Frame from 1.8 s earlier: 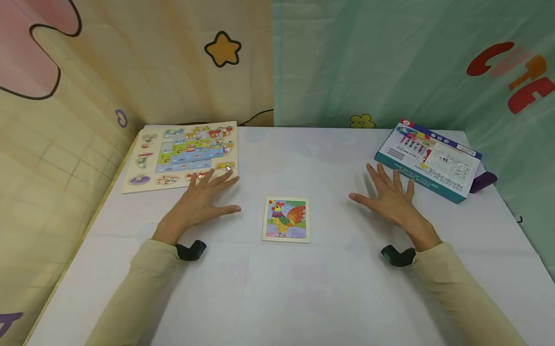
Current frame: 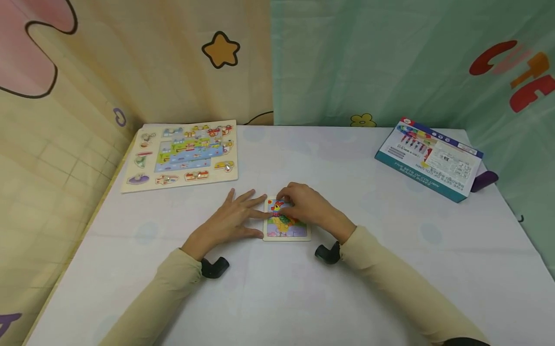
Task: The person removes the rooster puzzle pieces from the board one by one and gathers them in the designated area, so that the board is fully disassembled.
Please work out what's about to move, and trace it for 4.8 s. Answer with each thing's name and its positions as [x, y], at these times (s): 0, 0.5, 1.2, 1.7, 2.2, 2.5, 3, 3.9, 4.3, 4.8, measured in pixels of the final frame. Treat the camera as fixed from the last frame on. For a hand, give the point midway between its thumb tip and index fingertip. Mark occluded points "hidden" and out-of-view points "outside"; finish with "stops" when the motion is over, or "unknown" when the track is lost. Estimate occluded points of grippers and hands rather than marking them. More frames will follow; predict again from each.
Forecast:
rooster head puzzle piece: [274, 205] [274, 205] [274, 205] [274, 205] [273, 204] [274, 204] [274, 205] [300, 203] [321, 206] [323, 206]
right hand: [276, 207] [275, 208] [275, 208] [274, 206] [274, 204] [275, 201] [274, 203] [302, 201] [322, 204] [325, 203]

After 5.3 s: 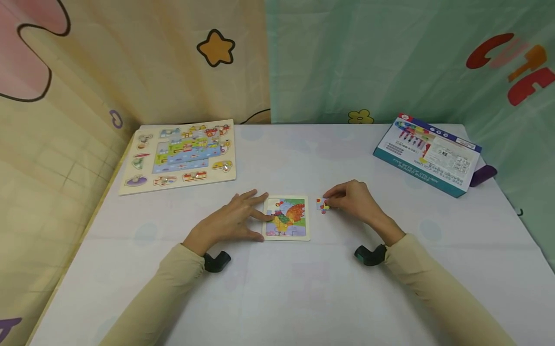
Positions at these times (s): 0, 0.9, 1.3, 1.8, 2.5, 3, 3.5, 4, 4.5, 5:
blue sky puzzle piece with red comb: [285, 203] [285, 203] [285, 203] [283, 202] [285, 202] [285, 202] [306, 202] [333, 202] [339, 204] [340, 204]
right hand: [324, 201] [290, 205] [277, 206] [277, 206] [282, 203] [284, 200] [305, 198] [335, 198] [342, 200] [340, 201]

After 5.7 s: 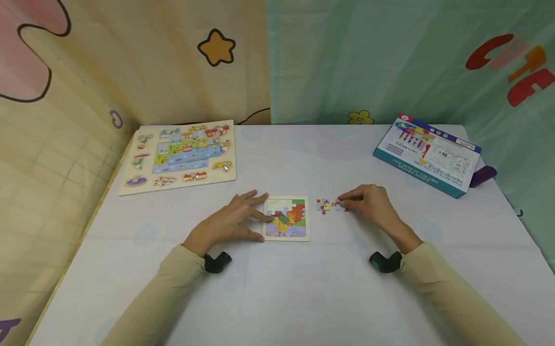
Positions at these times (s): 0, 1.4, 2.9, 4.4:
right hand: [341, 202] [296, 198] [292, 197] [298, 201]

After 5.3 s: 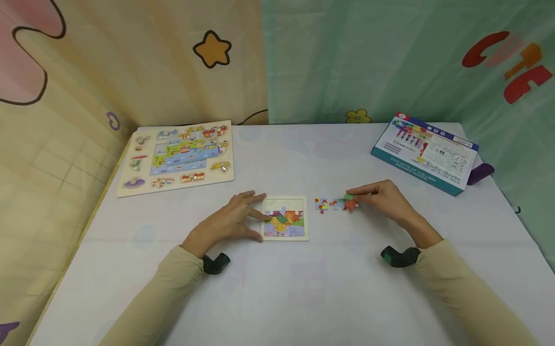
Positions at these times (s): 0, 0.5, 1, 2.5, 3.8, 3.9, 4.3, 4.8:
left hand: [263, 232] [264, 232] [264, 232] [265, 227] [267, 218] stops
right hand: [351, 196] [357, 200] [358, 201] [338, 198] [273, 218] stops

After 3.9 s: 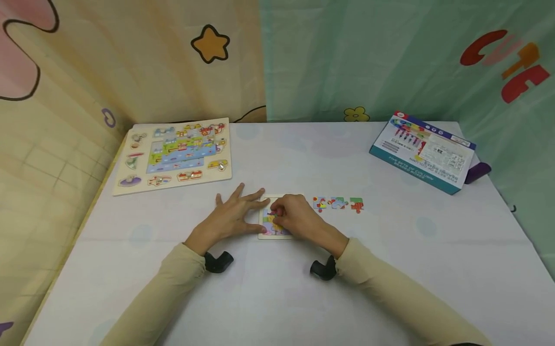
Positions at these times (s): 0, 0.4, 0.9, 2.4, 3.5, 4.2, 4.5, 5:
rooster breast puzzle piece: [270, 216] [270, 216] [271, 216] [320, 219] [320, 219] hidden hidden hidden
right hand: [271, 217] [271, 217] [271, 216] [323, 216] [321, 217] [292, 213] [284, 214] [284, 215]

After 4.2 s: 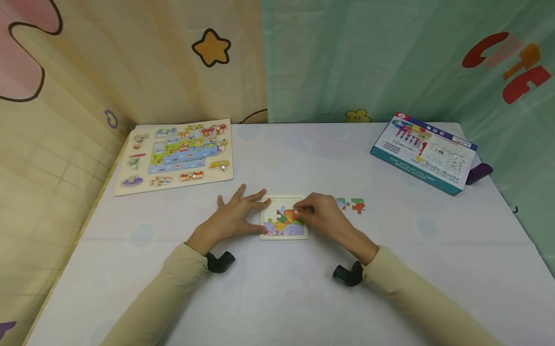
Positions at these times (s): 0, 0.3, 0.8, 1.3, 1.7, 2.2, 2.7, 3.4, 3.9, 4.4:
rooster body puzzle piece: [283, 216] [283, 216] [283, 216] [283, 214] [288, 215] [323, 220] [341, 221] [339, 221] [340, 220] hidden
right hand: [294, 213] [286, 214] [286, 215] [284, 215] [291, 214] [326, 215] [345, 217] [343, 217] [343, 216] [324, 212]

